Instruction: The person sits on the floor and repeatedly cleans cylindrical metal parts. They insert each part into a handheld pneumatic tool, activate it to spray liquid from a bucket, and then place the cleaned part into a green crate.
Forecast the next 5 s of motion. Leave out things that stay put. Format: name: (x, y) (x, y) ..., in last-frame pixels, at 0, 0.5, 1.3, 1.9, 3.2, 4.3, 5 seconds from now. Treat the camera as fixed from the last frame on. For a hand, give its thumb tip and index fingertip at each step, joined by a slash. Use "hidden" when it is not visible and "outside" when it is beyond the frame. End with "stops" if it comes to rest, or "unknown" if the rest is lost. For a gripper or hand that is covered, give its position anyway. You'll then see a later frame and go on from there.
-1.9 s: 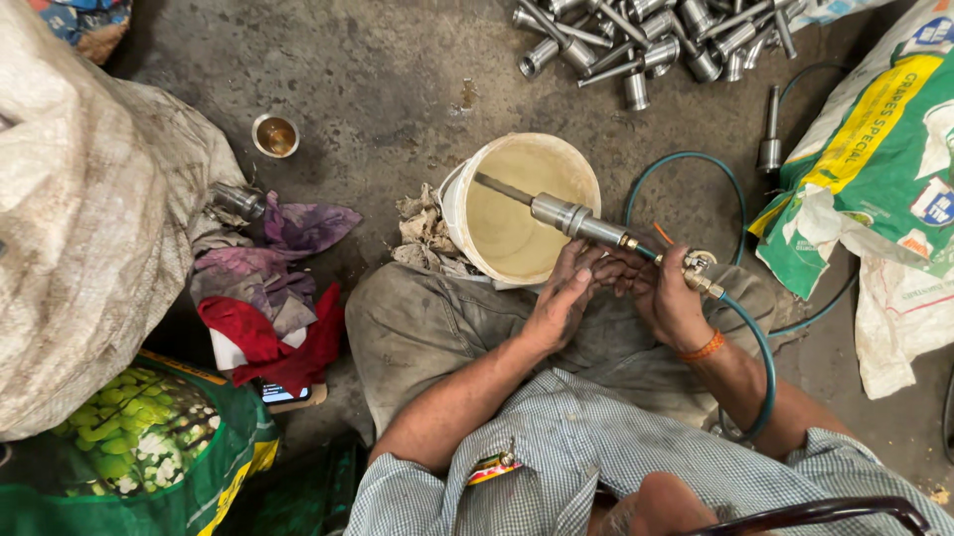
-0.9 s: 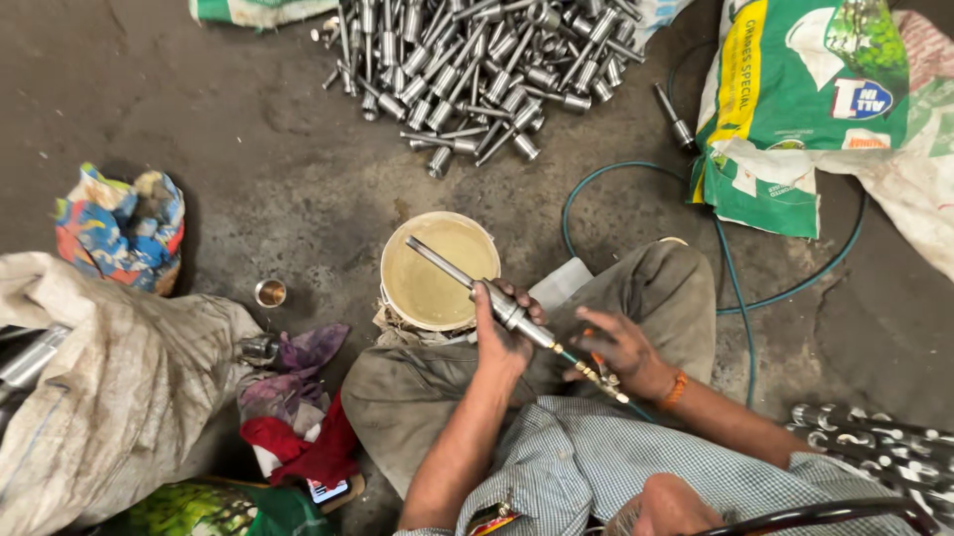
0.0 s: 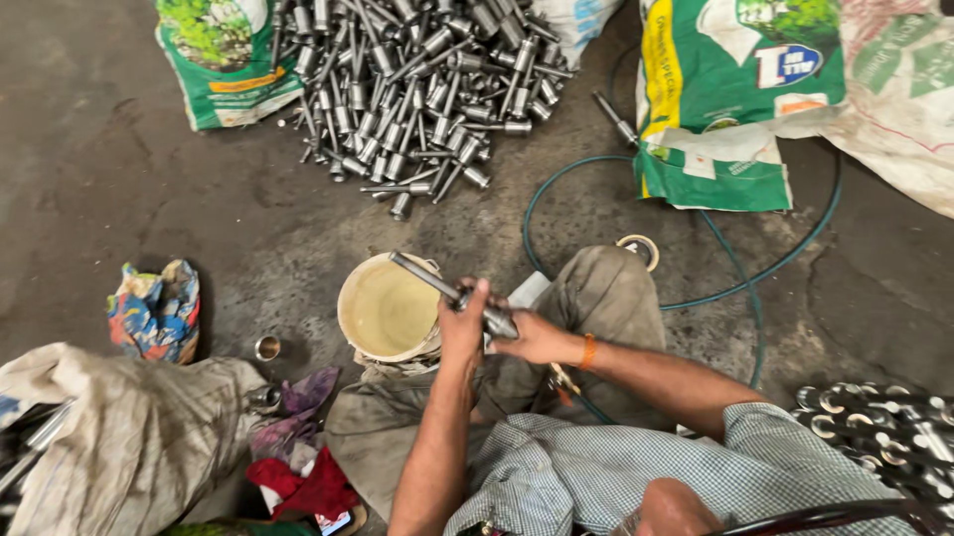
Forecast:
pneumatic tool with orange valve and hose: (502, 325) (499, 337) (515, 319) (519, 327) (514, 316) (520, 292) (504, 288)
cylindrical steel part with shaft: (455, 296) (462, 303) (493, 282) (495, 289) hidden hidden hidden
left hand: (486, 281)/(481, 285) (491, 306)/(465, 264) (451, 292)/(439, 276) (469, 251)/(473, 241) (379, 345)/(372, 325) outside outside
right hand: (490, 349)/(497, 328) (488, 360)/(483, 342) (498, 337)/(500, 319) (505, 349)/(507, 336) (504, 338)/(506, 327) (513, 313)/(524, 311) (497, 313)/(506, 312)

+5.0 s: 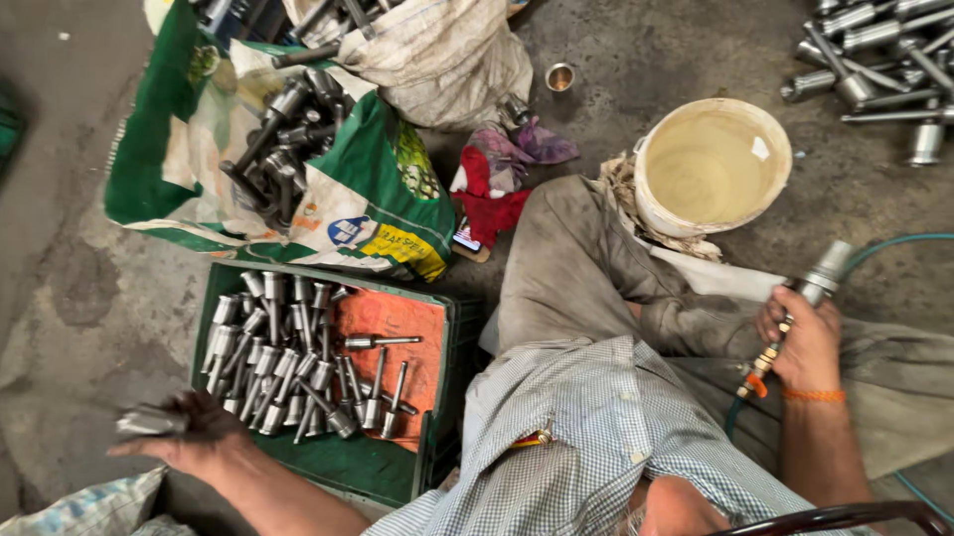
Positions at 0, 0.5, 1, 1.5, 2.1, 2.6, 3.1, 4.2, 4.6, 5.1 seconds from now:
pneumatic tool with orange valve and hose: (818, 283) (664, 281) (709, 299) (735, 295) (749, 286) (806, 309) (862, 339) (734, 305) (738, 297) (734, 283)
cylindrical steel part with shaft: (146, 421) (495, 223) (713, 241) (744, 246) (755, 237) (853, 253) (937, 312) (732, 250) (726, 244) (720, 234)
left hand: (104, 459)/(146, 413) (521, 217)/(529, 216) (750, 286)/(755, 266) (727, 182)/(758, 127) (700, 166)/(733, 126) (735, 290)/(748, 240) (760, 408)/(774, 387) (752, 274)/(768, 293) (741, 258)/(780, 275) (735, 248)/(768, 272)
right hand: (777, 290)/(784, 299) (641, 299)/(668, 260) (676, 331)/(668, 309) (698, 310)/(711, 299) (710, 290)/(723, 285) (772, 307)/(775, 299) (822, 328)/(829, 337) (718, 365)/(764, 326) (716, 362)/(754, 313) (716, 339)/(745, 289)

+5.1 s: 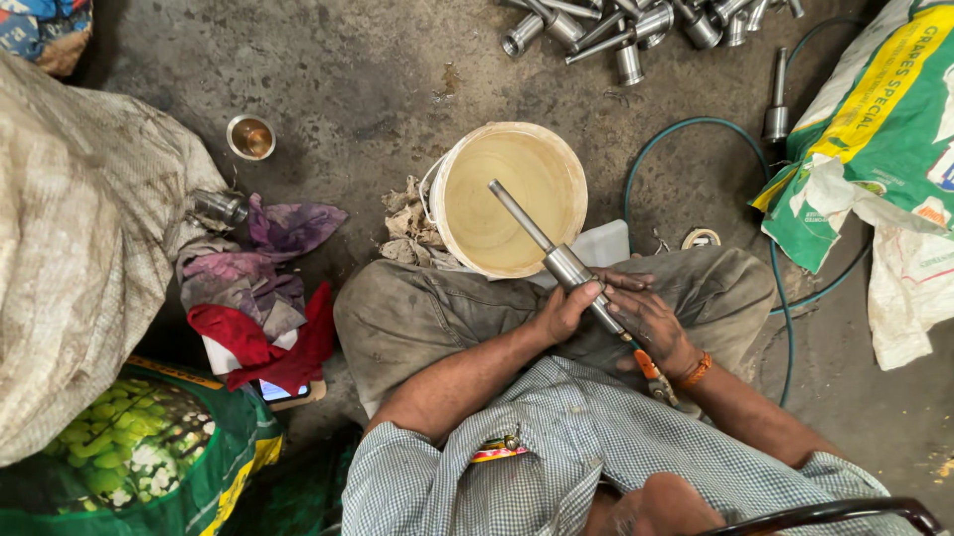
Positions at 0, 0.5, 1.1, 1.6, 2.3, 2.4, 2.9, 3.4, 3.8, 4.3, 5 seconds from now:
pneumatic tool with orange valve and hose: (604, 310) (601, 305) (612, 294) (625, 266) (618, 246) (615, 244) (599, 241) (591, 237) stops
cylindrical steel part with shaft: (562, 262) (558, 258) (560, 249) (563, 234) (552, 220) (550, 220) (540, 219) (535, 217) stops
left hand: (594, 287)/(624, 287) (587, 281)/(623, 281) (581, 271)/(628, 259) (594, 267)/(622, 241) (594, 259)/(617, 247) (598, 262)/(621, 259) (594, 258)/(621, 258) (590, 253)/(616, 250) stops
right hand: (616, 365)/(611, 306) (614, 364)/(608, 302) (644, 343)/(622, 284) (700, 290)/(632, 255) (699, 260)/(627, 236) (695, 258)/(626, 235) (672, 254)/(612, 233) (661, 248)/(605, 230) (656, 246)/(600, 228) (654, 243)/(597, 227) (647, 248)/(596, 227)

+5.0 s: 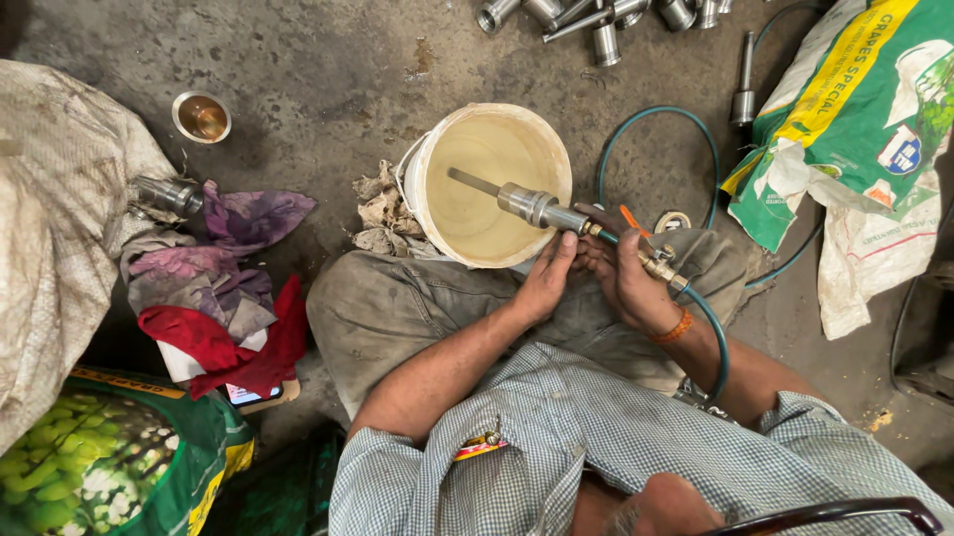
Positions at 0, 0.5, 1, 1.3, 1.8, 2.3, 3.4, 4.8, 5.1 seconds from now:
pneumatic tool with orange valve and hose: (568, 220) (572, 220) (590, 295) (583, 312) (656, 349) (589, 249) (586, 266) (605, 259) (641, 248)
cylindrical steel part with shaft: (514, 199) (516, 200) (557, 238) (565, 274) (658, 300) (605, 220) (618, 246) hidden hidden
left hand: (568, 235)/(592, 233) (573, 237)/(596, 237) (554, 222)/(581, 241) (563, 258)/(581, 273) (721, 347)/(698, 309) (620, 268)/(578, 184) (678, 210)/(669, 177) (539, 238)/(540, 204) outside/(337, 534)
right hand: (633, 233)/(579, 212) (644, 234)/(587, 214) (599, 349)/(616, 319) (619, 346)/(640, 334) (634, 350)/(592, 346) (564, 271)/(565, 268) (567, 287)/(570, 275) (590, 283)/(591, 272) (618, 273)/(624, 263)

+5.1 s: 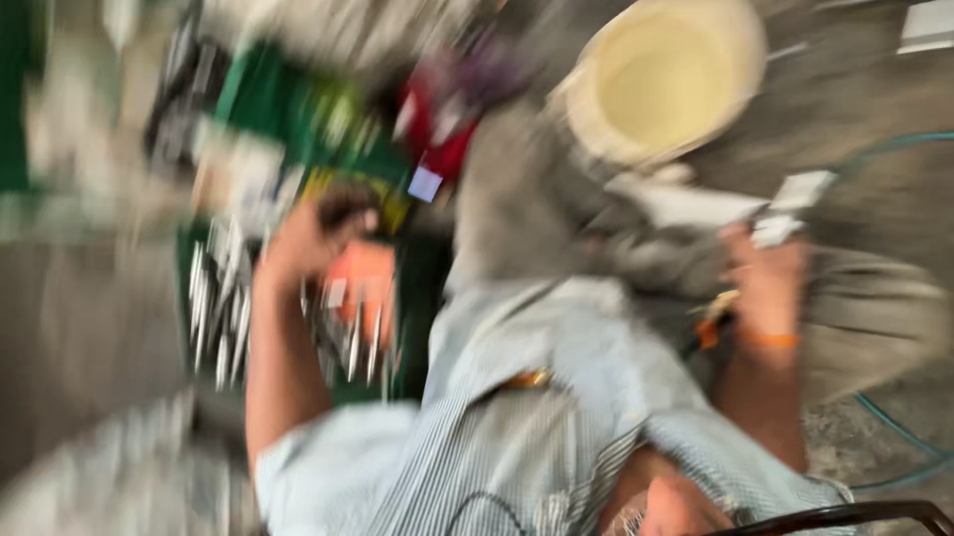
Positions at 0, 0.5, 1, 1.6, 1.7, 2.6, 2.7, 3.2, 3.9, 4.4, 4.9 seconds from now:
pneumatic tool with orange valve and hose: (778, 223) (747, 280) (745, 210) (706, 198) (676, 206) (629, 257) (625, 256) (621, 271) (626, 268) stops
cylindrical steel part with shaft: hidden (348, 354) (351, 326) (185, 254) (225, 231) (593, 229) (589, 226) (590, 238) (604, 233) stops
left hand: (373, 222)/(372, 204) (345, 324)/(340, 321) (368, 320)/(346, 308) (207, 248)/(186, 242) (249, 235)/(235, 224) (556, 204)/(567, 176) (544, 199)/(561, 166) (535, 180)/(538, 166) (534, 183)/(550, 174) (551, 190)/(558, 179) (560, 170)/(563, 162)
right hand: (730, 236)/(748, 234) (728, 243)/(745, 244) (704, 217)/(717, 221) (674, 216)/(685, 217) (646, 222)/(659, 228) (610, 278)/(610, 263) (606, 277)/(608, 264) (598, 292)/(597, 263) stops

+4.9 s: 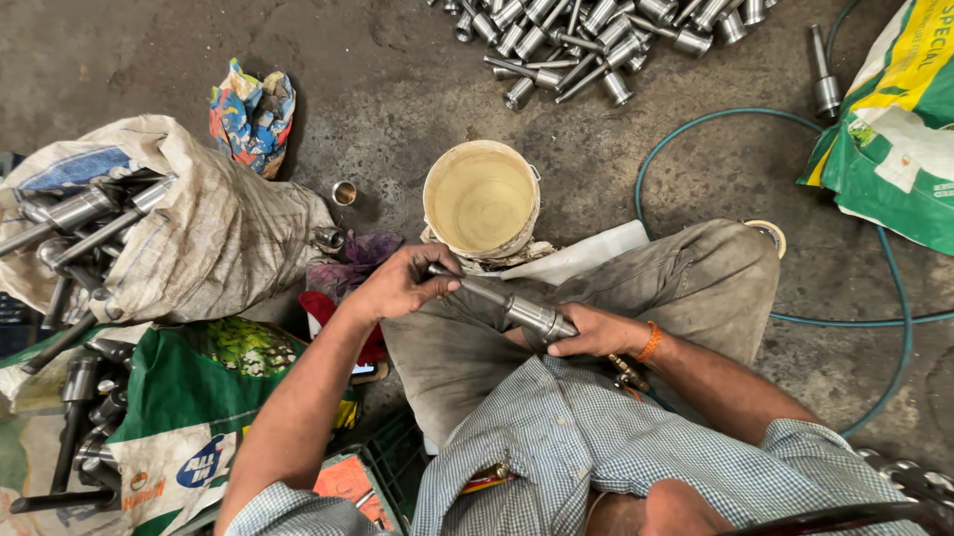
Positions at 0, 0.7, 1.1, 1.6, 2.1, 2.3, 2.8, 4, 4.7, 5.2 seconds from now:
pneumatic tool with orange valve and hose: (563, 329) (572, 288) (640, 261) (664, 250) (619, 307) (595, 309) (571, 280) (547, 263) (541, 253) (553, 231)
cylindrical steel part with shaft: (522, 310) (534, 243) (630, 216) (680, 203) (600, 257) (573, 256) (543, 235) (517, 230) (510, 223) (514, 211)
left hand: (456, 287)/(455, 279) (575, 225)/(555, 217) (604, 310)/(574, 245) (631, 313)/(618, 308) (596, 302)/(630, 299) (573, 286)/(588, 295) (557, 253)/(584, 257) (523, 235)/(562, 240) (507, 224)/(557, 222) (505, 215)/(554, 206)
right hand: (550, 355)/(539, 337) (556, 315)/(551, 278) (621, 276)/(618, 270) (639, 256)/(646, 259) (616, 327)/(628, 337) (628, 319)/(610, 308) (596, 299)/(585, 271) (567, 323)/(560, 260) (563, 307)/(560, 249) (580, 245)/(590, 232)

